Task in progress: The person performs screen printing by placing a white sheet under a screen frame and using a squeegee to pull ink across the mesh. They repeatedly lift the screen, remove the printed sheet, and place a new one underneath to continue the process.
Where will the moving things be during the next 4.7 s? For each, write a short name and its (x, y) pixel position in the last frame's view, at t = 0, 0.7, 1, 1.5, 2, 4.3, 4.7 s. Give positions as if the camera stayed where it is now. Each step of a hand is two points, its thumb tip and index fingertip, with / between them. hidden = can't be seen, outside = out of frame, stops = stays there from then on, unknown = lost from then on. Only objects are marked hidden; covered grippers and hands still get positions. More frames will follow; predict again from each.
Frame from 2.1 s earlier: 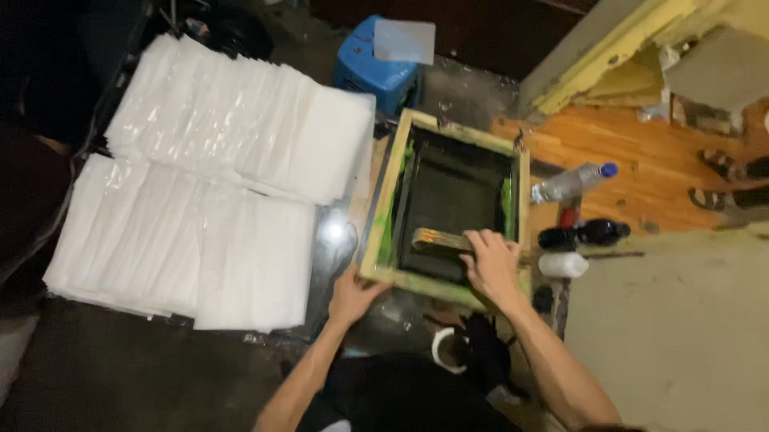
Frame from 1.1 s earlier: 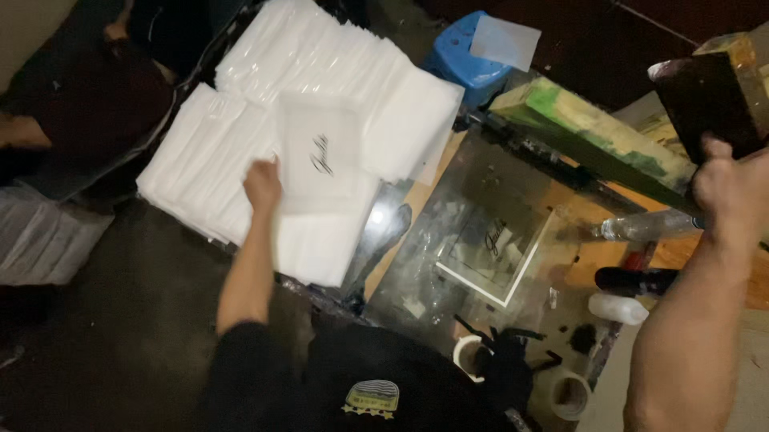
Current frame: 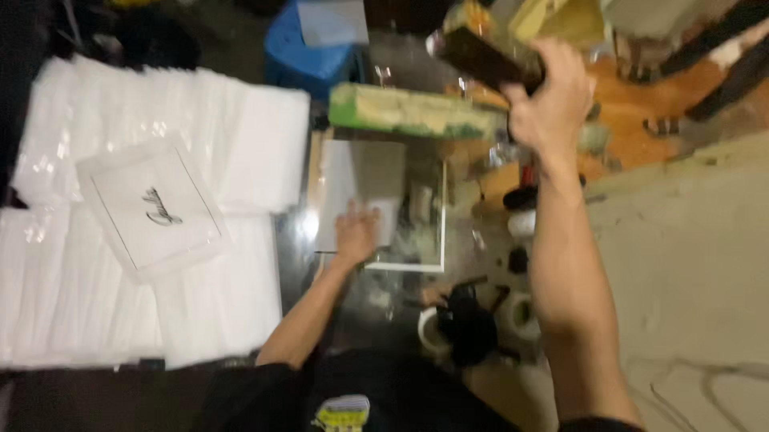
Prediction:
wooden screen printing frame: (439, 116) (457, 116) (444, 137) (404, 195) (394, 190) (431, 95) (441, 116)
wooden squeegee: (499, 62) (495, 65) (492, 101) (413, 127) (410, 242) hidden (512, 53)
translucent white plastic sheet: (362, 198) (406, 207) (404, 214) hidden hidden (183, 229) (183, 229)
left hand: (376, 226)/(377, 210) (430, 252)/(421, 219) (431, 253)/(419, 225) (363, 286)/(342, 280) (353, 286)/(325, 282) unknown
right hand: (509, 91)/(528, 48) (504, 90)/(521, 48) (509, 135)/(524, 90) (413, 143)/(413, 115) (412, 258)/(407, 233) (477, 99)/(462, 82) (520, 90)/(539, 47)

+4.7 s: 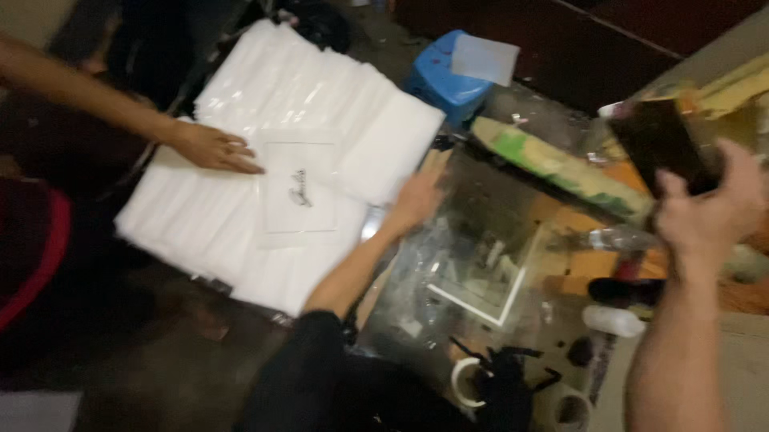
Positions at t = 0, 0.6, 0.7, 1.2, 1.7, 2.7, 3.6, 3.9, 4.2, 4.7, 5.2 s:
wooden screen printing frame: (571, 178) (607, 175) (610, 174) (616, 178) (577, 198) (497, 243) (495, 245) (524, 239) (586, 224) (622, 184) (637, 186)
wooden squeegee: (673, 144) (679, 131) (679, 132) (680, 134) (641, 185) (484, 296) (514, 220) (525, 302) (656, 212) (706, 128) (711, 132)
translucent white plastic sheet: hidden (470, 240) (487, 248) (495, 250) (498, 263) hidden hidden hidden (498, 261) (442, 251) (346, 184)
left hand: (446, 199)/(442, 178) (495, 271)/(490, 252) (503, 288)/(505, 260) (507, 297)/(513, 268) (500, 280)/(496, 253) (428, 309)/(409, 289) (429, 309)/(406, 294) (443, 288)/(429, 267) (457, 229)/(456, 231) (384, 236)/(379, 242) (344, 167)/(332, 146)
right hand: (667, 181)/(705, 147) (672, 160)/(720, 128) (669, 162)/(717, 132) (671, 162)/(710, 134) (638, 221)/(669, 189) (477, 308)/(484, 287) (509, 238)/(516, 215) (536, 319)/(536, 290) (648, 243)/(670, 205) (696, 172)/(743, 125) (704, 165)/(737, 132)

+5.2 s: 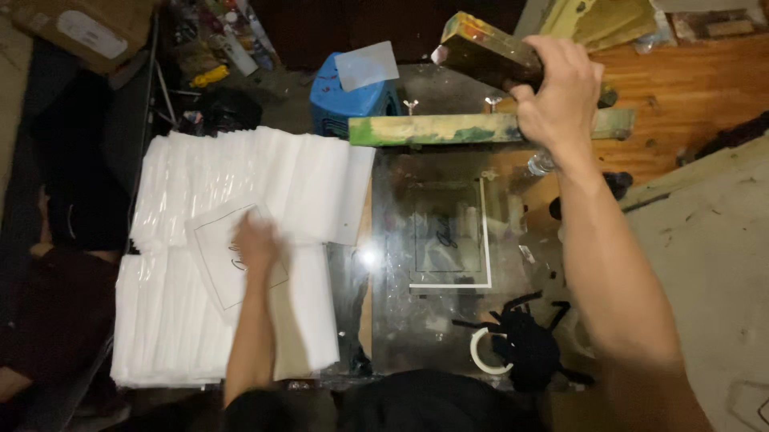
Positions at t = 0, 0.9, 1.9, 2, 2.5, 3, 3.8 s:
wooden screen printing frame: (481, 130) (461, 139) (462, 146) (462, 140) (435, 212) (429, 218) (421, 215)
wooden squeegee: (505, 60) (492, 78) (480, 84) (491, 82) (460, 260) (439, 175) (428, 181)
translucent white plastic sheet: (240, 256) (168, 407) stops
left hand: (272, 227)/(251, 215) (466, 259)/(458, 231) (555, 366)/(581, 416) (526, 391)/outside (393, 299)/(385, 287) (390, 307)/(384, 300) (385, 310)/(367, 311)
right hand: (518, 88)/(521, 51) (498, 105)/(506, 61) (503, 108)/(507, 69) (506, 108)/(517, 71) (477, 259)/(462, 239) (437, 193)/(439, 168) (435, 200)/(428, 178)

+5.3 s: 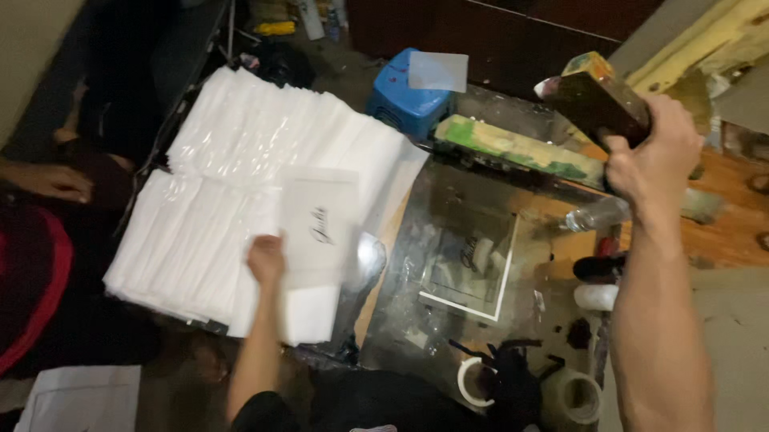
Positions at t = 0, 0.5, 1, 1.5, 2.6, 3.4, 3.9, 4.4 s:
wooden screen printing frame: (565, 166) (566, 168) (556, 168) (549, 172) (488, 238) (467, 234) (466, 227) (460, 245)
wooden squeegee: (607, 110) (602, 114) (601, 114) (594, 118) (487, 300) (472, 287) (462, 283) (479, 198)
translucent white plastic sheet: (320, 226) (279, 199) (279, 199) hidden hidden hidden hidden hidden
translucent white plastic sheet: hidden (400, 186) (464, 241) (474, 252) hidden hidden hidden hidden
left hand: (284, 230)/(278, 238) (394, 215)/(396, 194) (483, 295)/(483, 264) (487, 304)/(490, 277) (417, 308)/(400, 281) (408, 312)/(392, 301) (403, 307)/(381, 304) (398, 305)/(386, 292)
right hand: (612, 138)/(633, 103) (603, 146)/(628, 112) (597, 137)/(625, 104) (587, 141)/(617, 113) (498, 300)/(500, 281) (466, 295)/(472, 273) (468, 289)/(465, 271) (473, 206)/(481, 183)

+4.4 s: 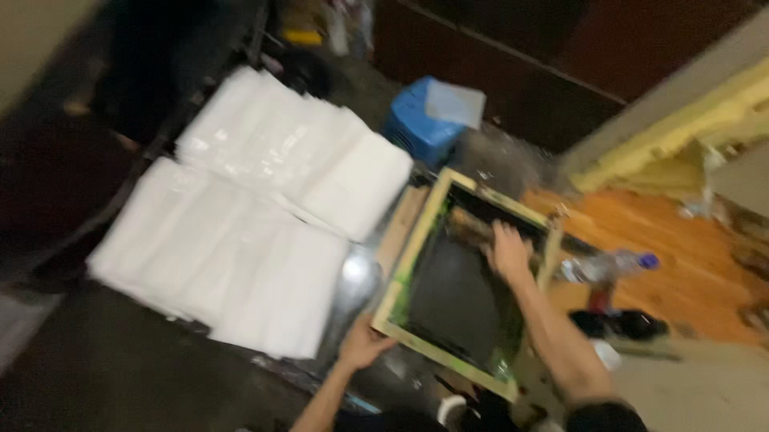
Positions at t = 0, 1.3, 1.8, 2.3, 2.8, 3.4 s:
wooden screen printing frame: (469, 282) (556, 197) (552, 198) (549, 199) (567, 216) (563, 219)
wooden squeegee: (490, 238) (656, 159) (649, 162) (644, 165) (648, 176) (633, 180)
translucent white plastic sheet: hidden (341, 244) (240, 195) stops
translucent white plastic sheet: hidden hidden (291, 286) (361, 315) (466, 284) (470, 286)
left hand: (399, 333)/(388, 319) (290, 255)/(292, 258) (291, 291)/(287, 262) (376, 326)/(385, 308) (492, 307)/(487, 278) (500, 306)/(491, 276)
right hand: (484, 245)/(494, 223) (635, 179)/(684, 165) unknown

